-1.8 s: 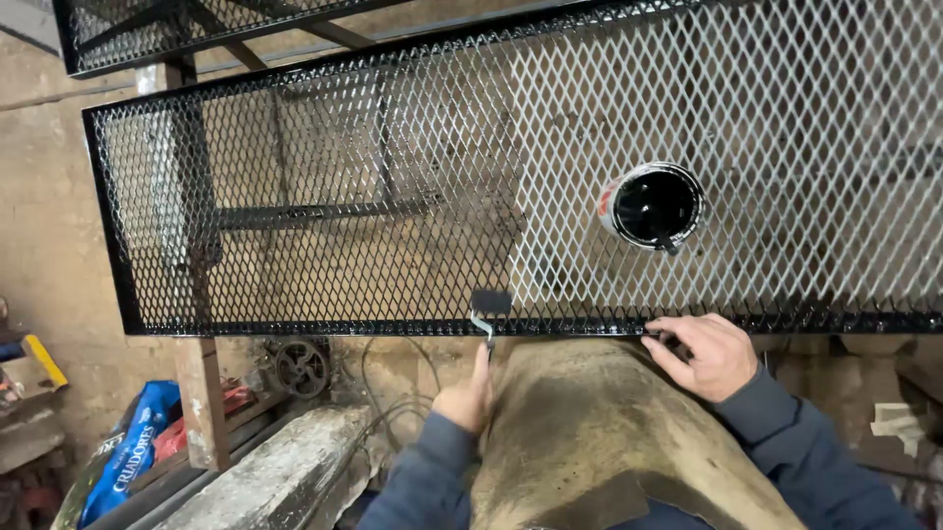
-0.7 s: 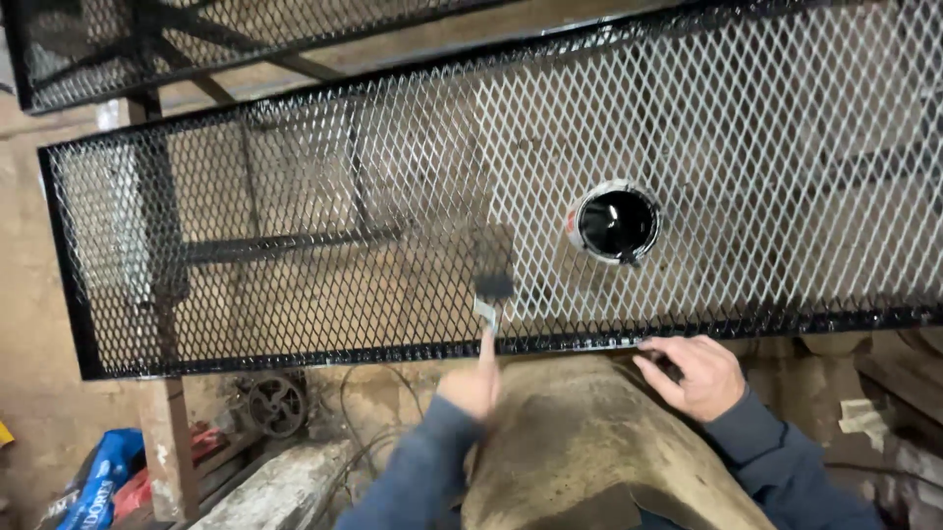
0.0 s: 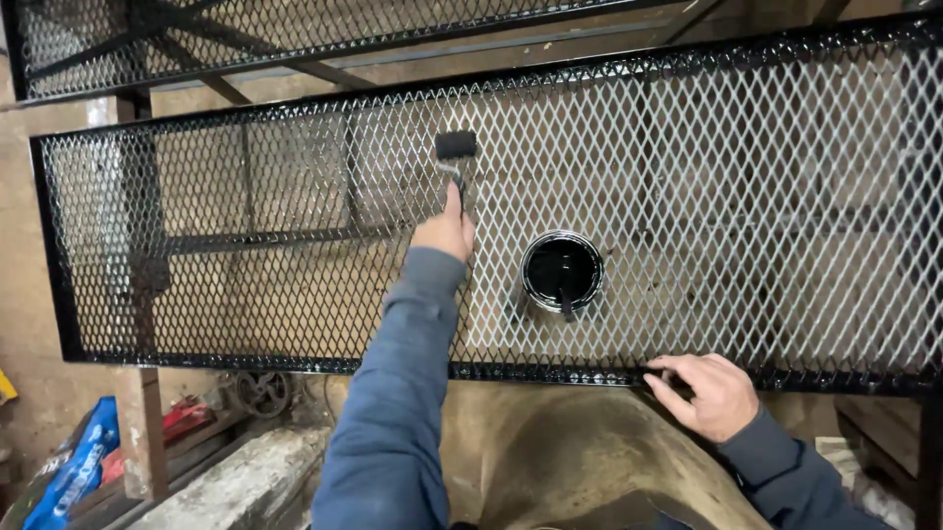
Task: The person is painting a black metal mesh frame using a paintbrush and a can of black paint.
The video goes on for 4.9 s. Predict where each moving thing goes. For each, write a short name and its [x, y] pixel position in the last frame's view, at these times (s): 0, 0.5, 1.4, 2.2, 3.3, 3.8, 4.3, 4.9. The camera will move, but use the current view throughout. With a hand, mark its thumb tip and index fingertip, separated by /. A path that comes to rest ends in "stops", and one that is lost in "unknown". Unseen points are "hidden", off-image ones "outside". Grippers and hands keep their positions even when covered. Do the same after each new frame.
small paint roller: [454, 163] [456, 200] [487, 116] [489, 256] [475, 262] [458, 285] [463, 279] [453, 290]
left hand: [466, 218]/[450, 183] [467, 251]/[449, 213] [480, 172]/[475, 137] [503, 316]/[483, 276] [482, 321]/[468, 284] [476, 346]/[455, 312] [472, 335]/[455, 298] [457, 355]/[442, 309]
right hand: [651, 382]/[654, 364] [649, 377]/[654, 361] [650, 373]/[658, 357] [654, 366]/[658, 347] [655, 371]/[660, 354] [639, 370]/[643, 354] [640, 363]/[647, 344] [613, 346]/[655, 276]

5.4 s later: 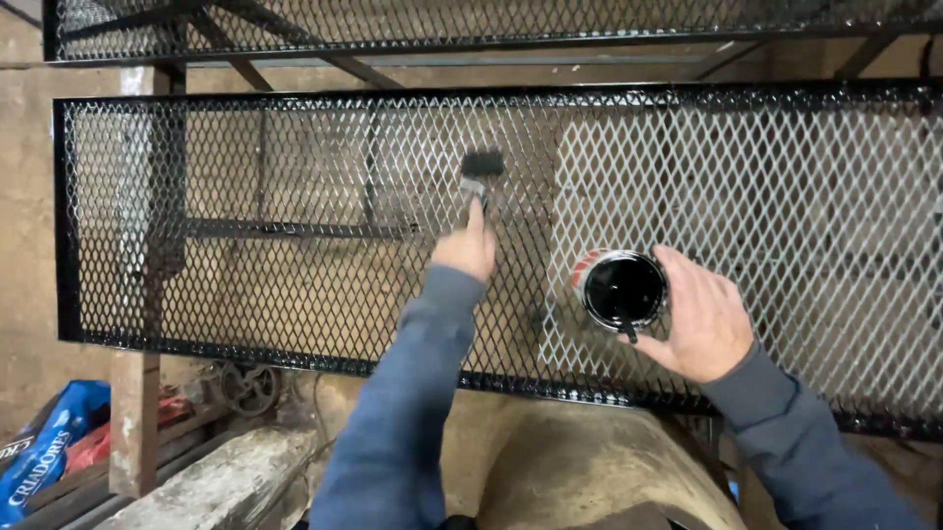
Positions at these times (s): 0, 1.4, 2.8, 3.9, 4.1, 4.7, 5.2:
small paint roller: [477, 181] [431, 302] [381, 303] [782, 321] [789, 322] [793, 307] [782, 299]
can of black paint: [620, 290] [608, 305] [718, 293] [750, 303] stops
thin black paintbrush: [628, 327] [628, 327] hidden outside outside outside outside
left hand: [487, 233]/[471, 196] [433, 359]/[425, 322] [384, 342]/[371, 321] [708, 360]/[737, 330] [709, 361]/[750, 333] [718, 342]/[760, 314] [717, 328]/[755, 300]
right hand: [624, 340]/[669, 251] [579, 334]/[619, 279] [692, 324]/[748, 273] [868, 344]/[882, 328] [886, 356]/[904, 342] [901, 357]/[919, 346] [894, 356]/[913, 342]

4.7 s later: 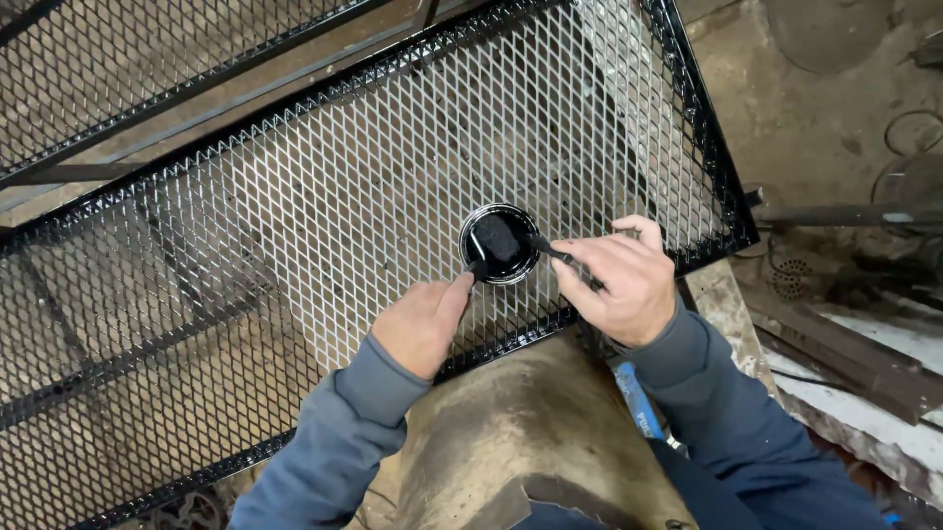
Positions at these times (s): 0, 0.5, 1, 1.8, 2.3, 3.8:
left hand: [452, 314]/[467, 274] [454, 298]/[467, 259] [455, 295]/[468, 257] [456, 290]/[469, 255] [461, 283]/[473, 255] [463, 287]/[473, 258]

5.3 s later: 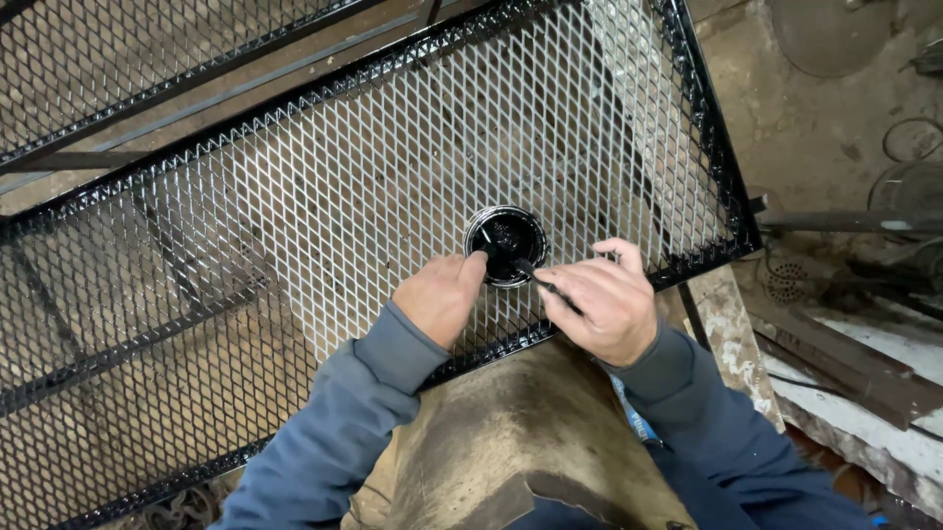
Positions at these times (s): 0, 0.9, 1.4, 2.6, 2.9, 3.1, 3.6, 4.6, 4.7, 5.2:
small paint roller: [494, 243] [475, 256] [311, 302] [284, 248] [287, 248] [241, 179] [271, 238] [273, 158] [283, 181] [292, 173]
thin black paintbrush: [542, 283] [552, 265] [522, 263] [453, 287] stops
left hand: [466, 284]/[477, 258] [438, 323]/[445, 286] [318, 355]/[302, 341] [318, 302]/[284, 275] [321, 294]/[287, 273] [274, 236]/[242, 214] [311, 284]/[275, 264] [291, 215]/[268, 186] [304, 240]/[277, 206] [310, 223]/[288, 196]
right hand: [543, 287]/[543, 274] [581, 286]/[584, 275] [519, 267]/[514, 252] [480, 346]/[475, 330] [521, 359]/[527, 343] stops

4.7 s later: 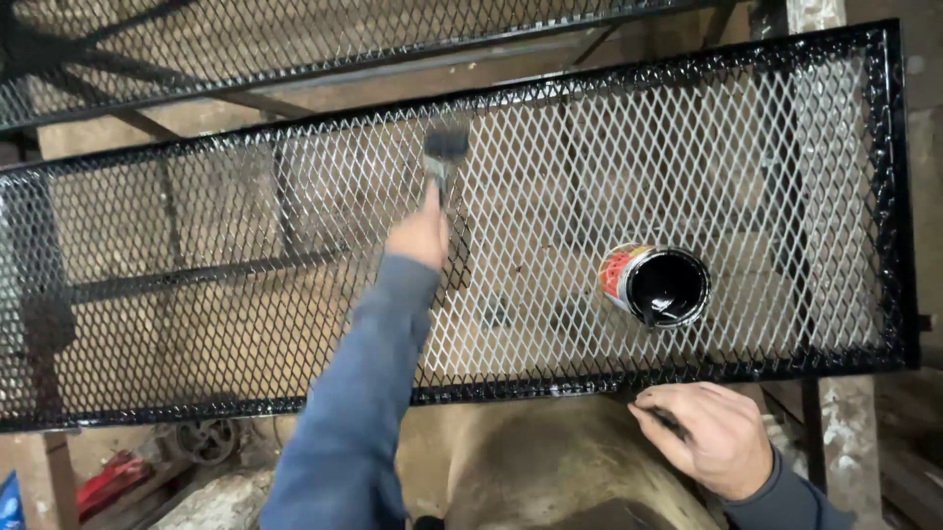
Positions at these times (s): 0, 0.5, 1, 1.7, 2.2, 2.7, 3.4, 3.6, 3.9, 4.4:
small paint roller: [442, 159] [451, 154] [452, 276] [459, 387] [445, 355] [431, 313] [410, 379] [418, 358] [437, 216] [451, 366]
left hand: [440, 217]/[428, 179] [449, 204]/[438, 173] [464, 337]/[441, 304] [472, 446]/[452, 413] [442, 426]/[429, 383] [427, 374]/[415, 335] [407, 447]/[394, 407] [416, 424]/[403, 384] [444, 270]/[428, 238] [430, 432]/[427, 389]
right hand: [636, 412]/[649, 398] [639, 412]/[649, 398] [645, 410]/[657, 400] [643, 425]/[650, 414] [646, 433]/[654, 416] [638, 435]/[646, 419] [623, 433]/[627, 417] [627, 436]/[633, 419] [636, 441]/[644, 426] [632, 438]/[640, 427]

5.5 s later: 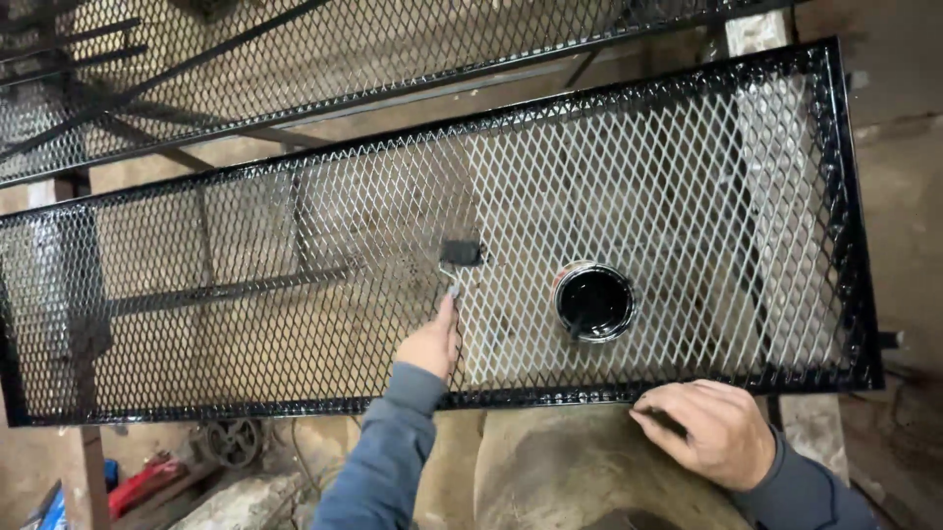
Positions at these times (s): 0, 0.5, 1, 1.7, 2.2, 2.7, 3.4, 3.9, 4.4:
small paint roller: [457, 268] [461, 168] [454, 170] [461, 257] [477, 388] [453, 393] [441, 337] [468, 362] [475, 249]
can of black paint: [594, 302] [594, 302] [594, 302] [594, 302] [594, 302] [594, 302] [594, 302] [594, 302] [582, 334]
left hand: [454, 322]/[445, 286] [482, 228]/[461, 195] [476, 218]/[456, 191] [484, 317]/[461, 286] [493, 452]/[474, 416] [455, 453]/[445, 415] [455, 397]/[435, 363] [484, 433]/[466, 394] [485, 308]/[474, 272]
right hand: [640, 418]/[648, 405] [638, 415]/[646, 400] [640, 418]/[647, 405] [646, 426]/[652, 411] [645, 414]/[651, 400] [648, 410]/[652, 397] [634, 415]/[638, 400] [637, 383]/[646, 347] [598, 364]/[590, 278]

